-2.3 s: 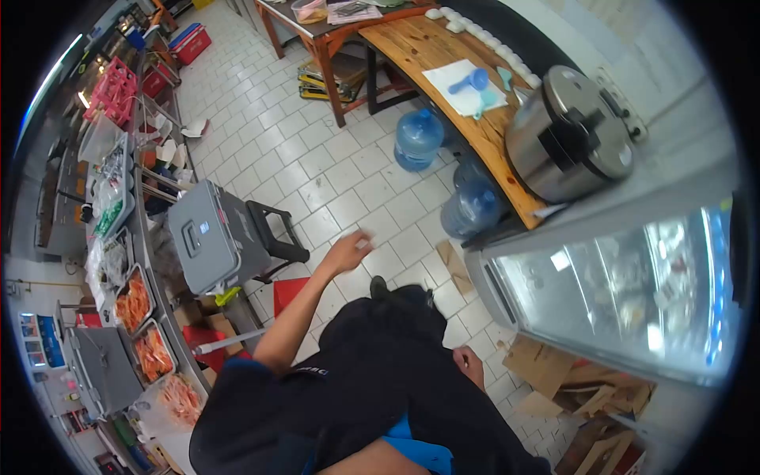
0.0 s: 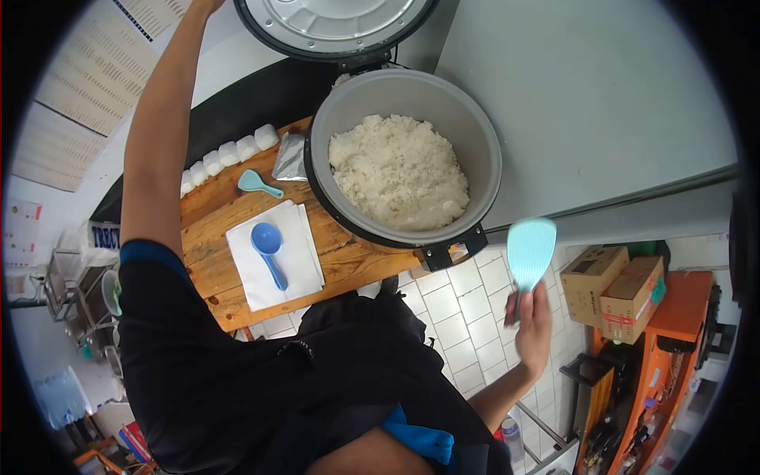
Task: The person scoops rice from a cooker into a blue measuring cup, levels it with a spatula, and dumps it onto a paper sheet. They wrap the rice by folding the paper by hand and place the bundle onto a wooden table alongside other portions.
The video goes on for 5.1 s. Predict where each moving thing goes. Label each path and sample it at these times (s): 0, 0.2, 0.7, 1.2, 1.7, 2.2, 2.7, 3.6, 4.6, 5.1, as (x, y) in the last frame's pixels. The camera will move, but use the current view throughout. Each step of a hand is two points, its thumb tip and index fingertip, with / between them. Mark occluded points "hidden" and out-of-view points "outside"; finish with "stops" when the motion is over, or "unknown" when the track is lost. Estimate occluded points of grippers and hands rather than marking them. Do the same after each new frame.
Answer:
teal rice paddle: (530, 259) (406, 127) (385, 124) (378, 106) (370, 87) (414, 128) (415, 159) (400, 113) (410, 110) (422, 173)
blue measuring cup with handle: (267, 241) (267, 241) (274, 240) (263, 260) (288, 190) (280, 180) (375, 157) (385, 99) (349, 107) (339, 110)
left hand: outside (226, 49)/(222, 43) (285, 270)/(273, 274) (265, 288)/(269, 282) (290, 209)/(290, 201) (269, 206)/(270, 188) (374, 170)/(384, 162) (368, 137)/(373, 123) (322, 149)/(329, 130) (318, 149)/(325, 128)
right hand: (526, 270)/(515, 271) (458, 161)/(459, 158) (423, 134)/(426, 134) (417, 120)/(426, 116) (384, 108)/(383, 105) (435, 139)/(440, 137) (427, 173)/(437, 181) (425, 124)/(431, 152) (398, 126)/(400, 123) (415, 177)/(416, 169)

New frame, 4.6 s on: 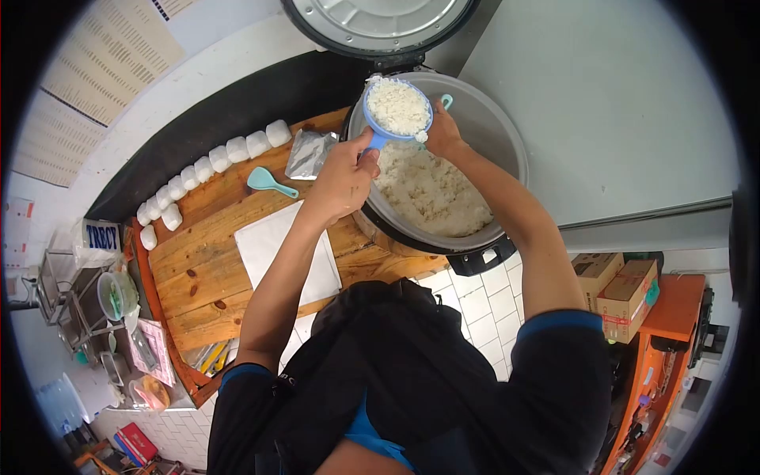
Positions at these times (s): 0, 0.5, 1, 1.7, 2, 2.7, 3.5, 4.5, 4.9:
teal rice paddle: (437, 115) (457, 181) (444, 138) (469, 133) (436, 137) (459, 152) stops
blue measuring cup with handle: (397, 110) (387, 112) (424, 124) (435, 134) (417, 131) (329, 246) (287, 264) (319, 213) (319, 213)
left hand: (372, 152)/(375, 132) (366, 152)/(369, 130) (411, 163)/(410, 151) (409, 177)/(410, 150) (407, 178)/(403, 141) (302, 299)/(315, 278) (274, 293)/(252, 257) (275, 293)/(253, 256) (282, 306)/(272, 284)
right hand: (425, 131)/(426, 128) (449, 184)/(448, 176) (460, 176)/(455, 152) (483, 132)/(489, 157) (451, 157)/(455, 180) (339, 239)/(301, 247) (278, 275)/(278, 254) (310, 264)/(310, 252) (314, 270)/(309, 255)

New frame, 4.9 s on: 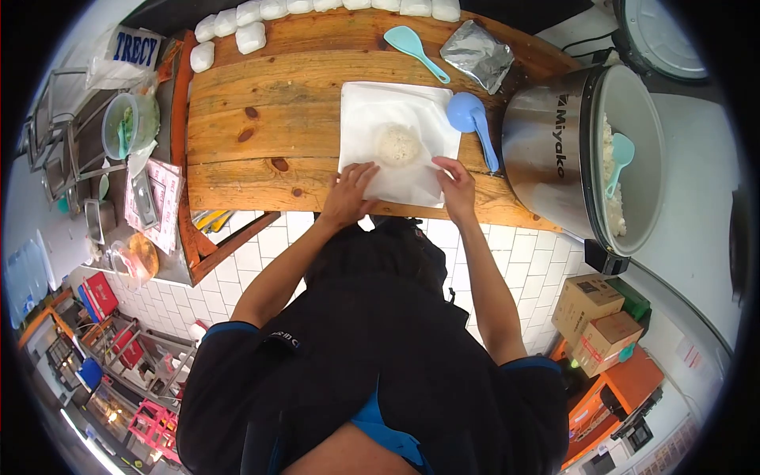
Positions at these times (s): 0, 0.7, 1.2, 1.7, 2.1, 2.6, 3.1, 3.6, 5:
white paper rice wrapper: (398, 147) (393, 155) (389, 158) (387, 173) (391, 159) (390, 170) (411, 160) (404, 138) (222, 57)
left hand: (373, 196)/(375, 165) (340, 165)/(336, 171) (384, 157)/(372, 135) (368, 187)/(367, 165) (365, 159)/(365, 143) (361, 174)/(369, 162) (394, 156)/(400, 145) (377, 149)/(387, 122) (212, 51)/(191, 45)
right hand: (439, 172)/(441, 153) (432, 161)/(440, 170) (391, 146)/(391, 132) (413, 194)/(411, 172) (414, 171)/(421, 160) (413, 173)/(419, 164) (408, 157)/(406, 156) (397, 134)/(404, 136) (243, 36)/(263, 35)

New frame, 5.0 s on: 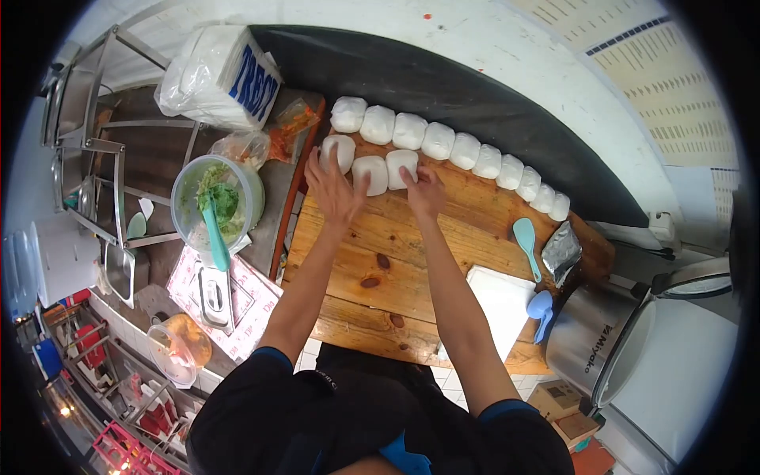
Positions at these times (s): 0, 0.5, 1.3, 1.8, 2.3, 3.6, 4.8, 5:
teal rice paddle: (619, 338) (619, 338) (619, 338) (619, 338) (619, 338) (618, 325) (623, 342) (636, 345)
blue measuring cup with handle: (540, 306) (540, 306) (540, 306) (541, 309) (552, 377) (575, 344) (620, 342) (626, 342)
white paper rice wrapper: (369, 176) (355, 186) stops
left hand: (368, 169)/(343, 143) (317, 185)/(308, 193) (344, 261)/(326, 238) (460, 298)/(463, 286) (564, 403)/(565, 381) (577, 371)/(575, 366) (615, 355)/(614, 358) (617, 358)/(616, 359)
right hand: (403, 166)/(416, 170) (394, 175)/(403, 176) (442, 208)/(451, 195) (541, 327)/(556, 316) (618, 370)/(618, 367) (619, 333)/(619, 330) (619, 368)/(622, 363) (635, 370)/(628, 369)

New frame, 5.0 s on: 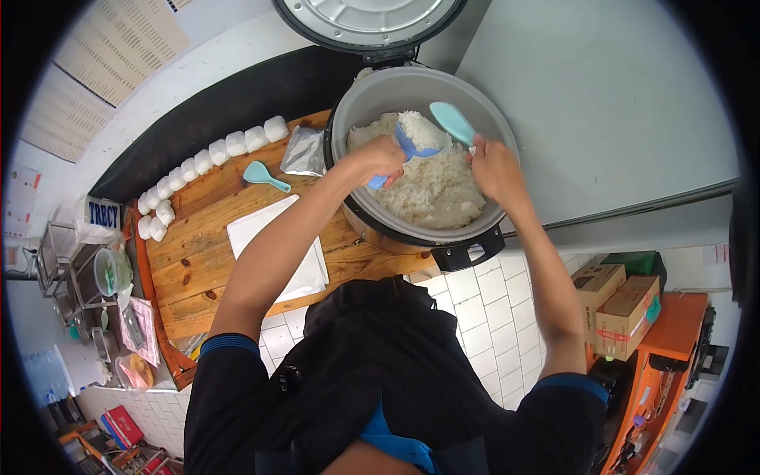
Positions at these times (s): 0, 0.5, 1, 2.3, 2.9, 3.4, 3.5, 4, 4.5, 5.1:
teal rice paddle: (455, 123) (429, 129) (437, 125) (443, 160) (409, 168) stops
blue measuring cup with handle: (417, 135) (418, 125) (420, 125) (344, 160) (280, 251) (270, 257) (268, 258) (313, 186) stops
left hand: (401, 160)/(403, 163) (403, 161)/(404, 147) (403, 156)/(408, 143) (327, 207)/(338, 198) (262, 280)/(247, 253) stops
right hand: (468, 142)/(470, 156) (454, 134)/(459, 166) (458, 138)/(459, 163) (465, 142)/(462, 117) (274, 242)/(272, 239) (260, 263)/(266, 245) (258, 260)/(265, 242) (276, 252)/(275, 233) (296, 265)/(300, 249) (278, 273)/(273, 256)

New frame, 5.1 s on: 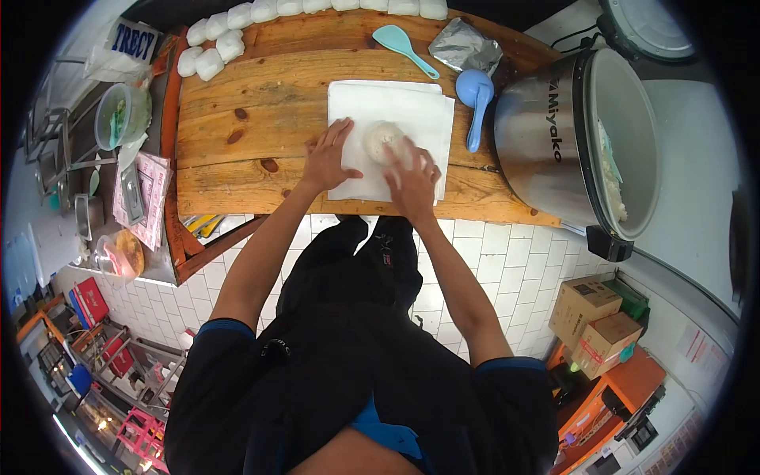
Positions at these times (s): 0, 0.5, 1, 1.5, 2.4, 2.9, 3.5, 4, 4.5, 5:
blue measuring cup with handle: (475, 90) (475, 90) (475, 90) (475, 90) (475, 90) (475, 90) (475, 90) (475, 90) (475, 88) (333, 91)
white paper rice wrapper: (387, 142) (387, 142) (388, 146) (387, 148) (379, 149) (379, 170) (378, 169) (304, 132) (250, 18) outside
left hand: (360, 173)/(350, 120) (360, 173)/(350, 121) (365, 201)/(362, 167) (350, 177)/(353, 164) (379, 156)/(365, 126) (358, 188)/(360, 167) (360, 179)/(361, 167) (330, 133)/(318, 131) (271, 21)/(243, 22) (384, 111)/(384, 108)
right hand: (393, 167)/(398, 144) (417, 173)/(425, 157) (429, 187)/(435, 165) (434, 173)/(431, 168) (386, 136)/(382, 126) (398, 196)/(396, 175) (391, 182)/(401, 160) (343, 181)/(353, 149) (462, 116)/(484, 98) (454, 64)/(453, 62)

